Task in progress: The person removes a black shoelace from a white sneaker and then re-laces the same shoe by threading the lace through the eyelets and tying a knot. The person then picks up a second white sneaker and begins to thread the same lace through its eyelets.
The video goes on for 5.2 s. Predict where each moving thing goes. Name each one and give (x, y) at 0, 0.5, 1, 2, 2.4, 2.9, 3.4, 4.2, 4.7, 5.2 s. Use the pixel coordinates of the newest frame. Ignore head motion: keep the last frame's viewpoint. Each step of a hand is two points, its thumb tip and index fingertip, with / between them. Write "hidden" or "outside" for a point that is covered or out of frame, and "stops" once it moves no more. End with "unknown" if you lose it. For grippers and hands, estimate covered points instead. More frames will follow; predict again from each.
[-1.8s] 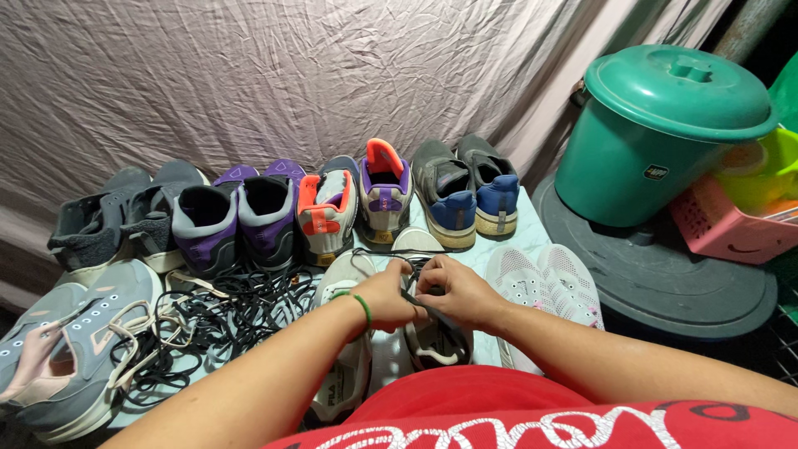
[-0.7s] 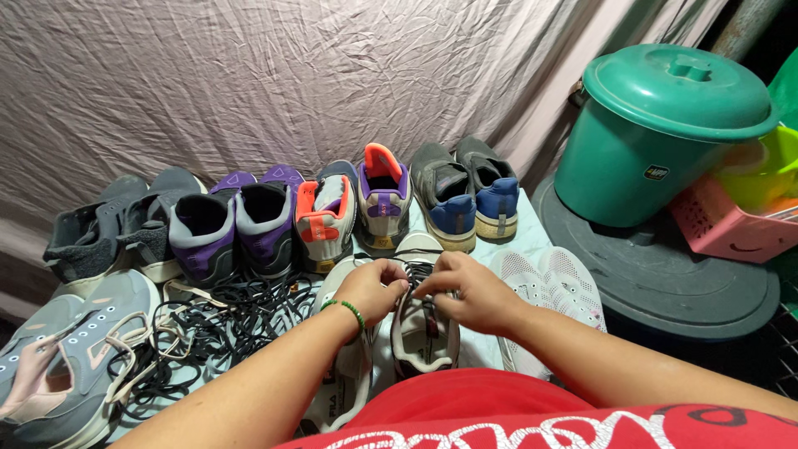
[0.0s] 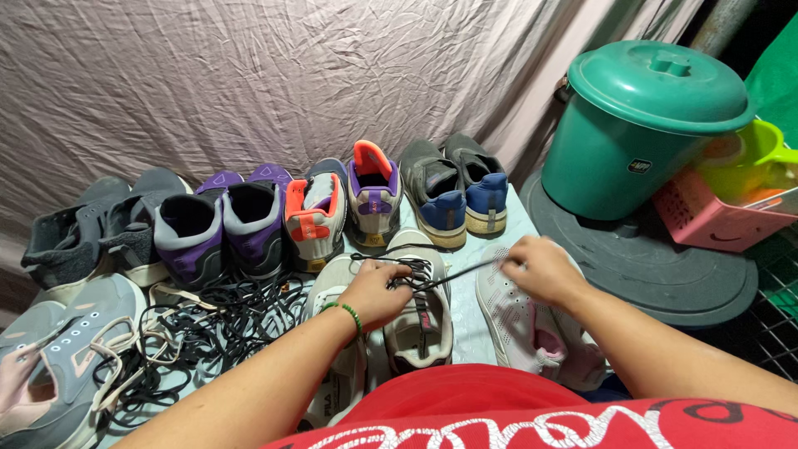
left hand: (404, 288)/(405, 272) (434, 258)/(436, 258) (433, 236)/(445, 250) (468, 206)/(473, 217) (442, 231)/(441, 244) (460, 242)/(454, 258) (444, 222)/(441, 211) (440, 304)/(445, 305) (442, 305)/(444, 308) (432, 295)/(432, 301)
right hand: (501, 271)/(503, 265) (431, 283)/(423, 284) (455, 226)/(441, 229) (443, 312)/(460, 301) (469, 248)/(495, 204) (455, 276)/(453, 257) (470, 286)/(469, 297) (449, 286)/(450, 288) (446, 296)/(439, 281) (442, 316)/(447, 307)

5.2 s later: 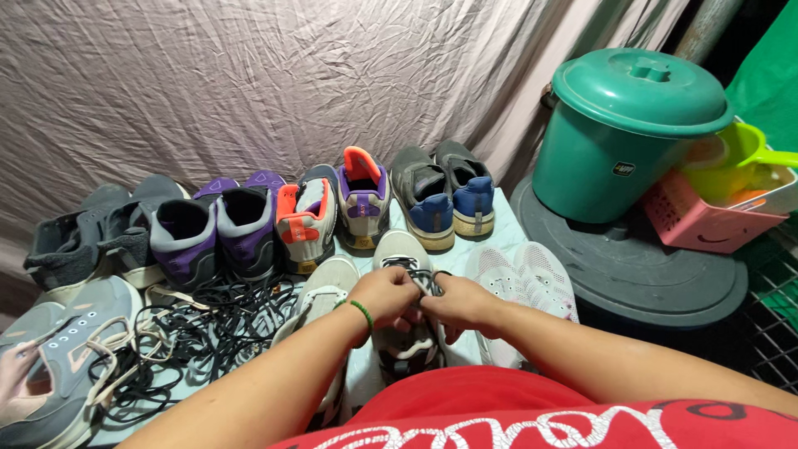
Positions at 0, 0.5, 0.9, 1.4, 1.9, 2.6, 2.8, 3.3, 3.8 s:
white sneaker: (407, 307) (418, 303) (414, 302) (414, 300) (420, 303) (417, 295) (411, 297) (398, 300) (410, 241)
black shoelace: (415, 274) (402, 282) (408, 277) (409, 275) (417, 274) (417, 266) (416, 256) (407, 263) (431, 218)
left hand: (414, 287)/(415, 293) (239, 239)/(244, 253) (402, 296)/(385, 295) (402, 292)/(391, 282) (412, 325)/(388, 244) (399, 278)/(387, 269) (407, 268)/(395, 255) (400, 242)/(422, 263) (424, 215)/(400, 216)
right hand: (424, 307)/(430, 299) (454, 293)/(458, 268) (429, 297)/(436, 282) (429, 301)/(434, 297) (438, 298)/(439, 274) (435, 303)/(429, 258) (428, 286)/(441, 273) (415, 288)/(428, 273) (464, 214)/(457, 189)

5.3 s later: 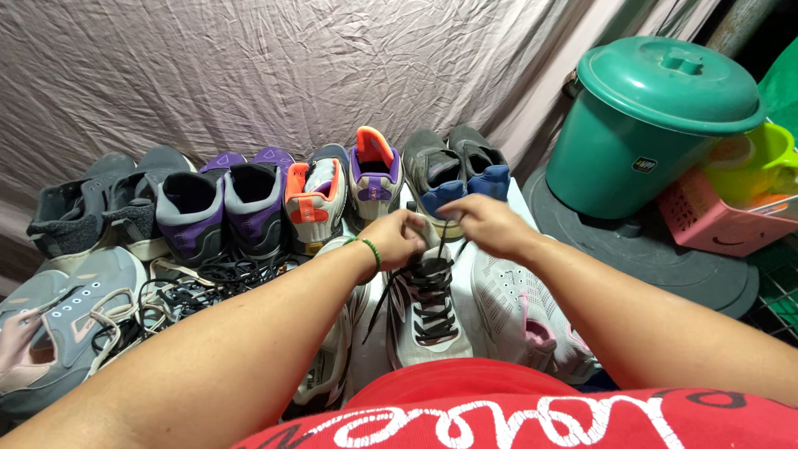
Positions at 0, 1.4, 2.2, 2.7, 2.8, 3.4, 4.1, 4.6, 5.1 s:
white sneaker: (428, 297) (417, 292) stops
black shoelace: (430, 289) (421, 286) stops
left hand: (419, 243)/(421, 227) (402, 241)/(401, 234) (416, 243)/(405, 253) (416, 245)/(405, 253) (419, 245)/(405, 253) (416, 250)/(406, 255) (417, 248)/(406, 255) (418, 247)/(405, 255) (398, 261)/(399, 250)
right hand: (451, 217)/(443, 214) (440, 247)/(435, 249) (422, 323)/(417, 308) (420, 317)/(421, 309) (410, 326)/(418, 319) (445, 283)/(443, 285) (435, 318)/(428, 315) (434, 300)/(436, 300) (431, 303)/(427, 300)

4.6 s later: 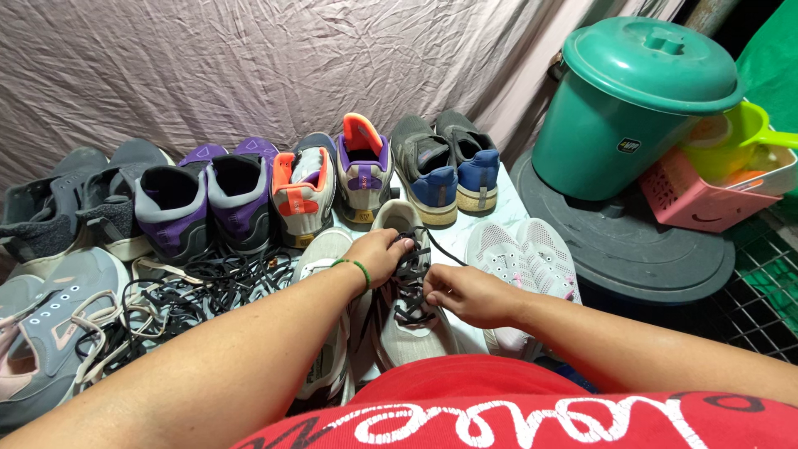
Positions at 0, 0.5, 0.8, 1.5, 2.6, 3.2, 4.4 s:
left hand: (411, 242)/(398, 250) (391, 257)/(392, 245) (389, 293)/(397, 283) (393, 295)/(396, 283) (391, 303)/(400, 287) (406, 294)/(410, 289) (394, 265)/(392, 248)
right hand: (430, 296)/(431, 295) (427, 299)/(423, 296) (428, 278)/(423, 283) (428, 287)/(410, 273) (433, 290)/(427, 282) (429, 283)/(427, 276) (430, 273)/(421, 252)

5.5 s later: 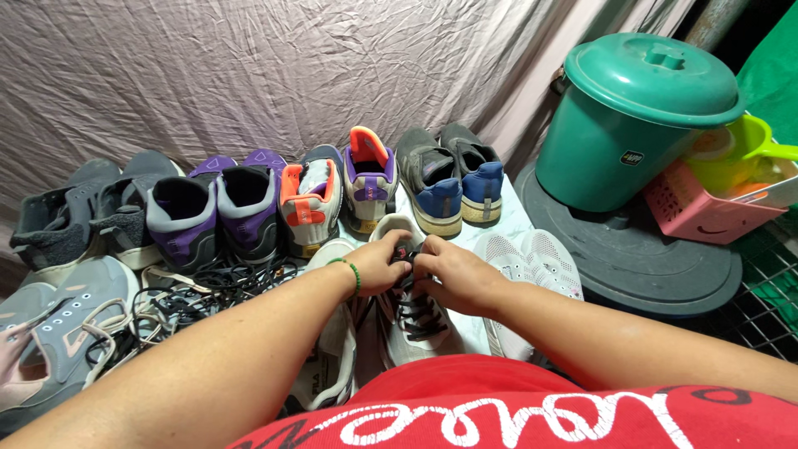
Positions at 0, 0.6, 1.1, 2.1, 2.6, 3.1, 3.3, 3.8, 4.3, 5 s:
left hand: (409, 268)/(410, 235) (402, 271)/(407, 239) (402, 263)/(407, 246) (399, 243)/(405, 240) (398, 265)/(403, 239) (395, 264)/(396, 257) (397, 264)/(393, 267) (383, 232)/(393, 233) (398, 243)/(398, 242) (418, 251)/(407, 249)
right hand: (425, 286)/(422, 278) (431, 268)/(427, 265) (414, 299)/(413, 289) (421, 284)/(422, 282) (421, 279)/(419, 264) (444, 267)/(432, 257) (436, 267)/(433, 261) (452, 269)/(449, 262) (451, 256)/(427, 245) (437, 264)/(430, 248)

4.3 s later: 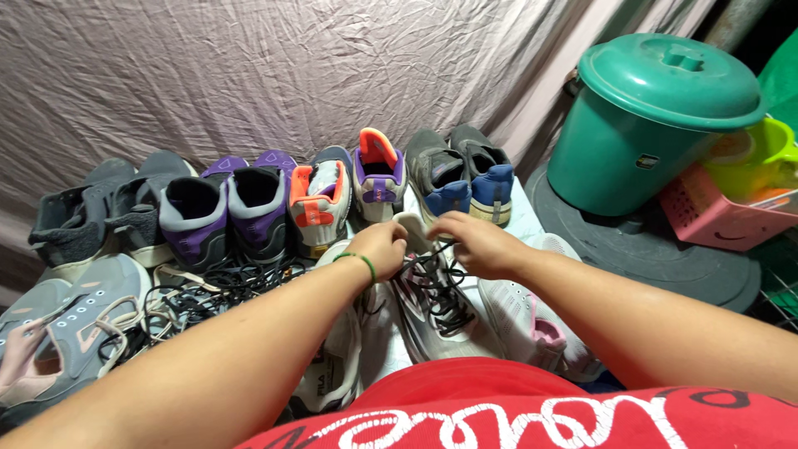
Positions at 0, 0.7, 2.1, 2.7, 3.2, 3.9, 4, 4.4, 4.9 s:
white sneaker: (433, 297) (419, 291) (419, 304) (416, 303) (417, 306) (425, 300) stops
black shoelace: (436, 286) (427, 284) (423, 302) (421, 301) (421, 301) (428, 292) (428, 293) (430, 289) (426, 286)
left hand: (404, 239)/(405, 237) (424, 247)/(413, 245) (410, 255)/(402, 255) (415, 267)/(403, 247) (407, 273)/(402, 253) (418, 274)/(409, 245) (416, 274)/(409, 247) (410, 271)/(410, 247) (419, 272)/(411, 244)
right hand: (457, 252)/(433, 241) (443, 259)/(436, 243) (427, 281)/(419, 272) (432, 276)/(426, 270) (423, 284)/(423, 276) (441, 302)/(432, 296) (437, 303)/(427, 295) (444, 278)/(445, 281) (451, 327)/(442, 318)

